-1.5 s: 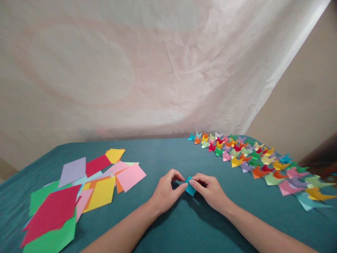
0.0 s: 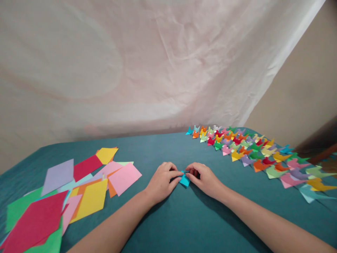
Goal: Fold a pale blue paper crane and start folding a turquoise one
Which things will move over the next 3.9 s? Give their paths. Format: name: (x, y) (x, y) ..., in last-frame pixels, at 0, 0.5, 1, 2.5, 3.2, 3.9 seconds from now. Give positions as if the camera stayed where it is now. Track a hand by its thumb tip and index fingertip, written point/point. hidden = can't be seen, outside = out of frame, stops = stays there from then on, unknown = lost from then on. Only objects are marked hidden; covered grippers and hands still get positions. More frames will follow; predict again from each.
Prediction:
left hand: (180, 179)/(186, 175) (179, 179)/(185, 172) (178, 179)/(185, 172) (184, 192)/(189, 177) (173, 200)/(184, 185) (180, 188)/(184, 180)
right hand: (188, 175)/(187, 172) (189, 175)/(183, 177) (192, 178)/(182, 179) (203, 193)/(186, 191) (199, 193)/(187, 191) (195, 193)/(187, 190)

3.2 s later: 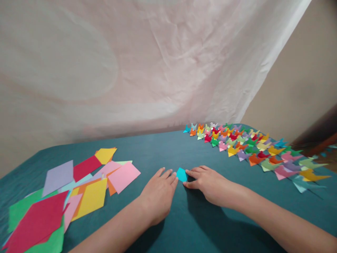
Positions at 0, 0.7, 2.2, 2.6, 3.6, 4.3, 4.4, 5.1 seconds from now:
left hand: (171, 195)/(181, 181) (177, 184)/(181, 176) (186, 188)/(185, 174) (183, 185)/(184, 175) (178, 180)/(182, 176) (177, 179)/(182, 178) (177, 179)/(181, 178) (176, 182)/(179, 183)
right hand: (196, 188)/(184, 187) (192, 188)/(184, 186) (192, 172)/(185, 172) (192, 174)/(185, 173) (191, 176)/(185, 177) (188, 177)/(184, 178) (188, 177)/(184, 178) (184, 172)/(185, 175)

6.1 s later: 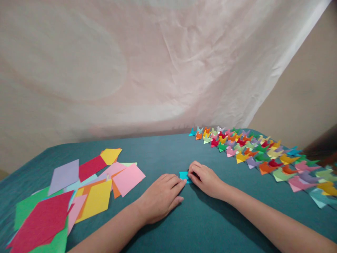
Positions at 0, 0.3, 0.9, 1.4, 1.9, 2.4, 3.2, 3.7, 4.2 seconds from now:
left hand: (184, 200)/(188, 185) (188, 208)/(188, 185) (191, 215)/(188, 186) (192, 214)/(188, 185) (193, 213)/(188, 186) (195, 208)/(189, 183) (193, 206)/(189, 184) stops
right hand: (190, 175)/(190, 177) (191, 176)/(191, 178) (191, 176)/(191, 178) (191, 175)/(192, 179) (190, 175)/(191, 178) (190, 176)/(191, 178) (197, 177)/(189, 178) (195, 186)/(189, 184) (198, 184)/(196, 184)

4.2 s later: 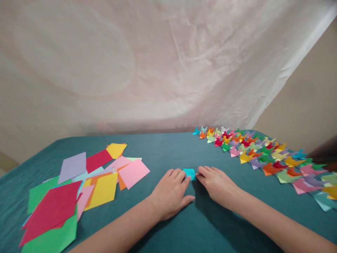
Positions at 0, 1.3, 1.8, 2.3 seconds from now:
left hand: (195, 200)/(192, 182) (180, 183)/(185, 184) (183, 186)/(189, 174) (183, 188)/(192, 178)
right hand: (202, 181)/(199, 181) (203, 179)/(193, 176) (202, 181)/(193, 176) (193, 186)/(194, 180)

